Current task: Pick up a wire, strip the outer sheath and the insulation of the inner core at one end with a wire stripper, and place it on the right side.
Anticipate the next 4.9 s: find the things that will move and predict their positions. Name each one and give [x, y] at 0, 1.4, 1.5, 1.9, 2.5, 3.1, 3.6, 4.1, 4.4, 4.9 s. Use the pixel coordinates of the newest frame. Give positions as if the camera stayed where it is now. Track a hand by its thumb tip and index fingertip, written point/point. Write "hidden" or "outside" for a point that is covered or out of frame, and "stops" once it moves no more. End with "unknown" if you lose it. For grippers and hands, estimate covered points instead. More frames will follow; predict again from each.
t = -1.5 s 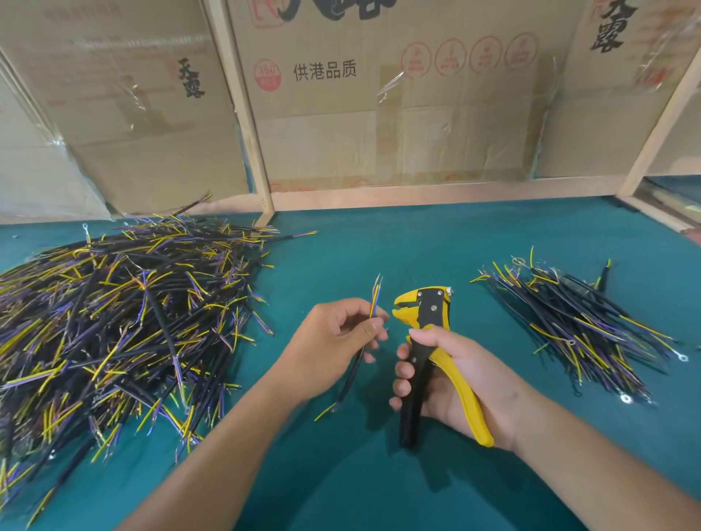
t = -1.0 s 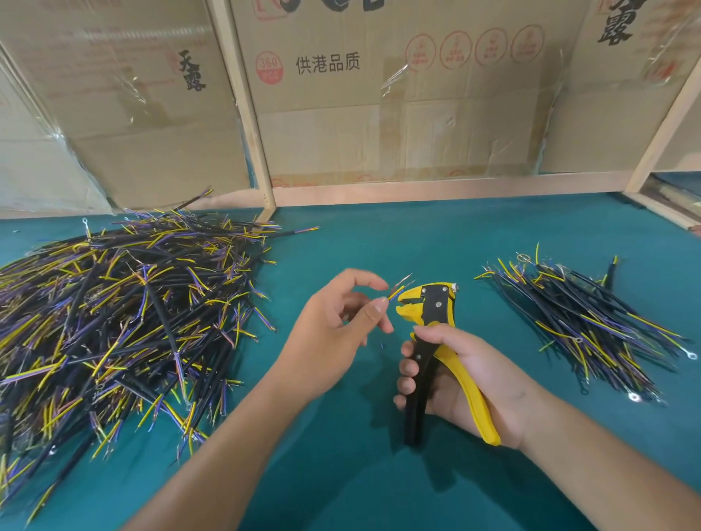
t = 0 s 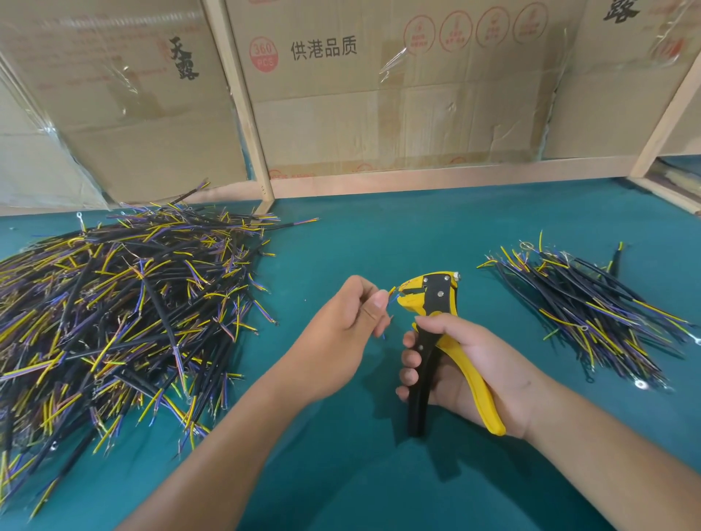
yellow and black wire stripper: [436, 332] [434, 333] [433, 334] [431, 335] [434, 331] [438, 338] [440, 340] [441, 340] [446, 336] [457, 320]
short black wire with coloured cores: [375, 312] [337, 321] [341, 322] [344, 277] [338, 293] [339, 291] [340, 289] [339, 289] [337, 287] [325, 280]
left hand: [383, 291]/[378, 316] [315, 278]/[318, 276] [319, 271]/[315, 270] [351, 263]/[346, 276] [356, 286]/[361, 290] [351, 284]/[360, 282] [351, 287]/[360, 284] [348, 286]/[357, 281] [348, 284]/[359, 278] [335, 278]/[343, 270]
right hand: [407, 326]/[400, 349] [406, 328]/[402, 348] [404, 329]/[400, 348] [406, 328]/[401, 350] [409, 340]/[400, 361] [413, 355]/[406, 377] [409, 349]/[408, 383] [408, 347]/[412, 386] [412, 340]/[425, 381] [422, 312]/[431, 353]

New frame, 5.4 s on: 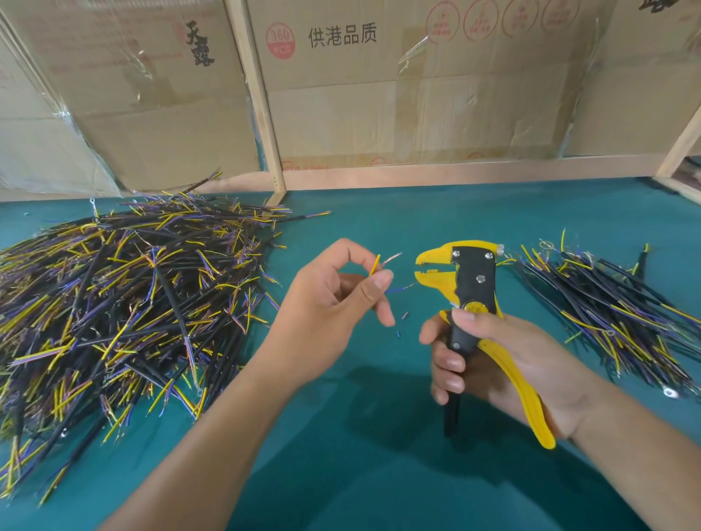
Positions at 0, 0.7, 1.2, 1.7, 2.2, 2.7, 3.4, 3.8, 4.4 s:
yellow and black wire stripper: [475, 321] [473, 327] [473, 335] [477, 333] [482, 328] [485, 322] [469, 319] [466, 327] [461, 338]
short black wire with coloured cores: [364, 285] [367, 295] [370, 297] [367, 298] [367, 297] [358, 292] [343, 291] [545, 249] hidden
left hand: [383, 267]/[375, 275] [382, 285]/[386, 289] [385, 288]/[390, 294] [387, 287]/[389, 293] [389, 291]/[391, 298] [372, 284]/[375, 292] [362, 258]/[367, 247] [529, 204]/[534, 209] [530, 217]/[526, 212]
right hand: [444, 317]/[416, 344] [452, 335]/[416, 358] [447, 347]/[417, 373] [449, 342]/[426, 380] [452, 337]/[442, 375] [460, 326]/[444, 358] [447, 303]/[410, 326] unknown

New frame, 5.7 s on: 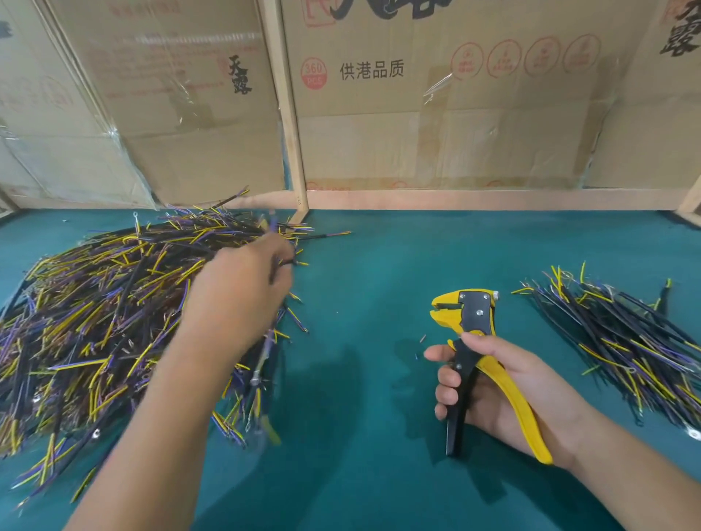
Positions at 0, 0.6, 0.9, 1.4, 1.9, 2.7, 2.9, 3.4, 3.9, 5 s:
yellow and black wire stripper: [473, 350] [474, 350] [473, 349] [474, 349] [483, 351] [485, 352] [487, 353] [485, 353] [489, 359] [503, 355]
short black wire with coloured cores: [271, 274] [340, 285] [344, 290] [348, 300] [354, 308] [365, 316] stops
left hand: [284, 266]/[290, 254] [364, 273]/[368, 274] [367, 281]/[376, 291] [370, 290]/[384, 279] [373, 307]/[390, 308] [385, 311]/[402, 313] [387, 312]/[404, 314] [389, 312]/[405, 311] [398, 317]/[415, 316] [396, 320]/[406, 321]
right hand: [456, 341]/[420, 361] [453, 341]/[419, 362] [453, 339]/[418, 361] [457, 341]/[420, 359] [458, 347]/[423, 366] [459, 360]/[425, 364] [458, 360]/[427, 364] [459, 360]/[426, 365] [454, 362]/[424, 375] [465, 354]/[435, 380]

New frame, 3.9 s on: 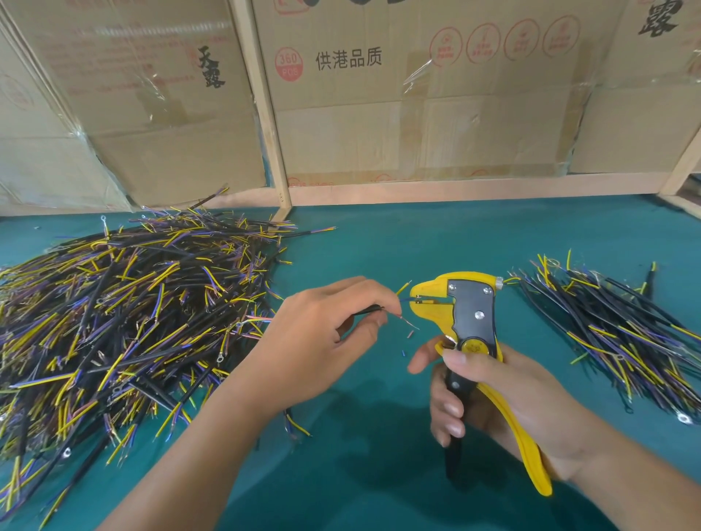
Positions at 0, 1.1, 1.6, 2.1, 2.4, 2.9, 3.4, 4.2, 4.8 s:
yellow and black wire stripper: [474, 354] [488, 350] [492, 333] [477, 350] [473, 354] [473, 357] [477, 356] [483, 350] [500, 334]
short black wire with coloured cores: [355, 314] [351, 315] [336, 292] [361, 301] [370, 305] [373, 309] [371, 311] [369, 313] [351, 300]
left hand: [380, 314]/[398, 312] [377, 318]/[388, 319] [346, 292]/[371, 283] [365, 300]/[390, 290] [374, 306]/[400, 294] [380, 310]/[398, 301] [381, 312]/[401, 300] [383, 312]/[390, 300] [362, 301]/[368, 289]
right hand: [438, 359]/[410, 373] [448, 351]/[419, 378] [446, 339]/[417, 336] [446, 361]/[405, 354] [442, 365]/[401, 358] [439, 366]/[399, 364] [442, 357]/[400, 369] [443, 348]/[414, 375] [455, 328]/[424, 351]

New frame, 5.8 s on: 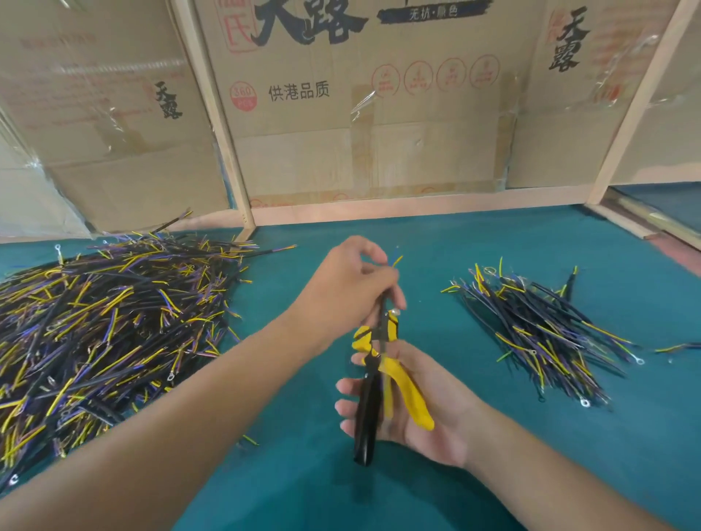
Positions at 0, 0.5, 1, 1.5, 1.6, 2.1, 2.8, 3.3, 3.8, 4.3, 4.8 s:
yellow and black wire stripper: [378, 361] [380, 355] [323, 352] [384, 322] [380, 323] [380, 319] [373, 318] [374, 319] [374, 318] [389, 327] [360, 354]
short black wire with coloured cores: [216, 406] [216, 406] [195, 421] [214, 331] [216, 337] [223, 374] [212, 371] [226, 377] [212, 387] [189, 360] [190, 344]
left hand: [387, 277]/[382, 265] [366, 280]/[370, 289] [224, 396]/[238, 377] [271, 324]/[275, 319] [280, 320]/[286, 312] [305, 328]/[299, 337] [289, 308]/[300, 336] [297, 320]/[314, 324] [301, 325]/[307, 306] [285, 320]/[300, 313] [268, 314]/[294, 304]
right hand: [366, 346]/[351, 362] [367, 367]/[350, 351] [318, 382]/[308, 329] [376, 350]/[355, 315] [374, 348]/[350, 317] [374, 319]/[354, 305] [370, 311]/[346, 306] [371, 313]/[347, 307] [371, 315]/[347, 305] [372, 343]/[343, 325] [343, 381]/[329, 375]

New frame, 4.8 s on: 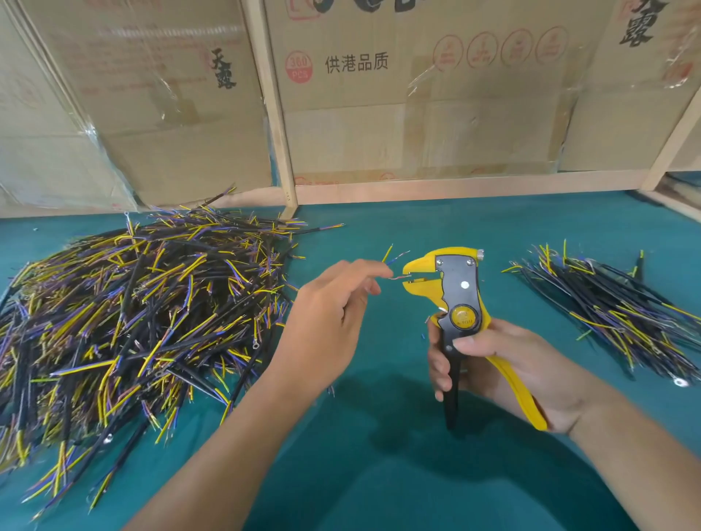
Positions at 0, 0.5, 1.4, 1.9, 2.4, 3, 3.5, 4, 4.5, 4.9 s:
yellow and black wire stripper: [463, 322] [462, 324] [462, 327] [465, 319] [477, 308] [462, 326] [462, 328] [461, 334] [464, 335] [470, 330]
short black wire with coloured cores: [356, 290] [358, 293] [354, 297] [355, 297] [318, 295] [341, 300] [350, 308] [355, 309] stops
left hand: [354, 283]/[383, 273] [362, 285]/[388, 278] [369, 289]/[389, 276] [374, 291]/[383, 291] [341, 287]/[351, 282] [353, 292]/[382, 275] [353, 300]/[381, 302] stops
right hand: [449, 347]/[426, 343] [447, 343]/[424, 347] [432, 331]/[443, 364] [427, 326]/[454, 359] [454, 322]/[436, 332] [448, 341]/[419, 349] [450, 344]/[418, 351] [449, 351]/[420, 361] [451, 338]/[426, 366] [449, 337]/[452, 372]

